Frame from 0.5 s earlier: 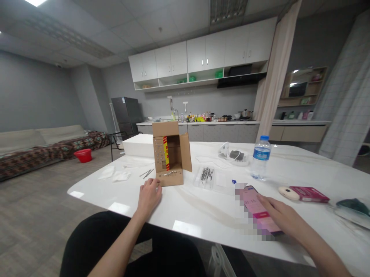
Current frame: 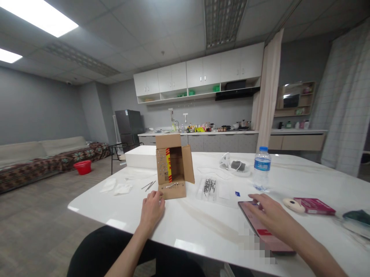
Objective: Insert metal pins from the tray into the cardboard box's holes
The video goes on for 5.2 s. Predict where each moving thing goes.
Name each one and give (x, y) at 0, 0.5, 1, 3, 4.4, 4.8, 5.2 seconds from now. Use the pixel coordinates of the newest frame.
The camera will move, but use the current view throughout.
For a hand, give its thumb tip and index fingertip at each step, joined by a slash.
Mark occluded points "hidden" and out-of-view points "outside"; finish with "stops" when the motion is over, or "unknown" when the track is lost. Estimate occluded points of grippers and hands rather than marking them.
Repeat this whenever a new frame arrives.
smartphone with pink screen: (265, 226) (254, 217) stops
thin metal pin: hidden hidden hidden hidden (166, 164) (166, 164) (173, 160)
left hand: (160, 199)/(163, 197) (161, 199)/(163, 196) (160, 176)/(160, 172) (164, 169)/(163, 162) (165, 164)/(165, 164) (164, 167)/(164, 164) unknown
right hand: (247, 202)/(247, 198) (177, 191)/(176, 183) (170, 165)/(174, 160) unknown

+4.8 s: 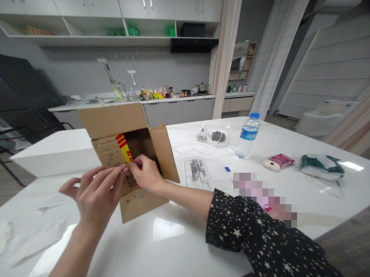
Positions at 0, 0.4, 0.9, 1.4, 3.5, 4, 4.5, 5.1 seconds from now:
thin metal pin: (127, 167) (141, 161) (166, 149) (198, 162) hidden hidden hidden hidden
right hand: (130, 164)/(131, 168) (138, 171)/(132, 168) (163, 154)/(166, 162) (194, 163)/(198, 165) unknown

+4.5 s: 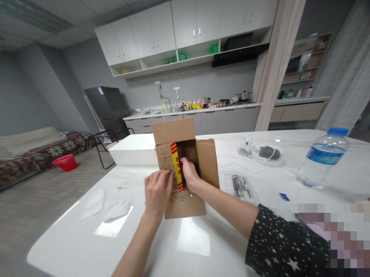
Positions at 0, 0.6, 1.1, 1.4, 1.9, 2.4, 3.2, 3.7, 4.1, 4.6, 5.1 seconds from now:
thin metal pin: hidden (173, 173) (169, 175) (168, 179) (166, 188) (175, 202) (244, 193) (240, 188) hidden hidden hidden
left hand: (171, 175)/(170, 174) (170, 175)/(170, 175) (168, 181)/(168, 181) (166, 186)/(166, 185) (163, 195)/(163, 195) (167, 212)/(172, 210) (158, 170)/(157, 167) (157, 168)/(157, 168) stops

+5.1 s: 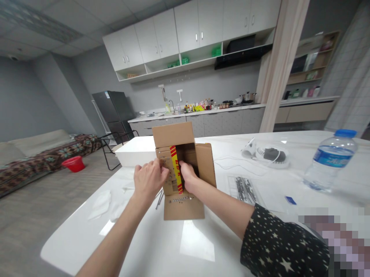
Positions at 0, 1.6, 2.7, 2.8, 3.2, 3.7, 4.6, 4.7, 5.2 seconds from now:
thin metal pin: hidden hidden (175, 183) (174, 184) (175, 188) (157, 184) (177, 177) (178, 176) (214, 188)
left hand: (162, 167)/(160, 169) (172, 183)/(171, 169) (173, 185)/(173, 190) (173, 187)/(173, 192) (172, 193)/(172, 199) (152, 193)/(151, 195) (169, 190)/(169, 193) (170, 190)/(170, 193) (205, 205)/(203, 207)

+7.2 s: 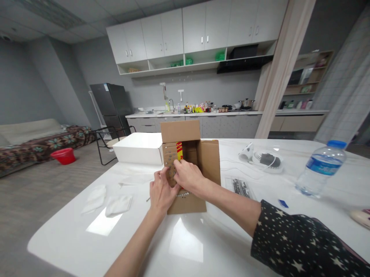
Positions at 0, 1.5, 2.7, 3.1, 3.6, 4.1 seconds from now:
left hand: (177, 180)/(167, 168) (177, 177)/(157, 164) (176, 182)/(163, 168) (176, 183)/(166, 170) stops
right hand: (179, 173)/(176, 169) (259, 194)/(260, 193) (181, 178)/(177, 176) (177, 173)/(174, 171) (171, 172)/(172, 169) unknown

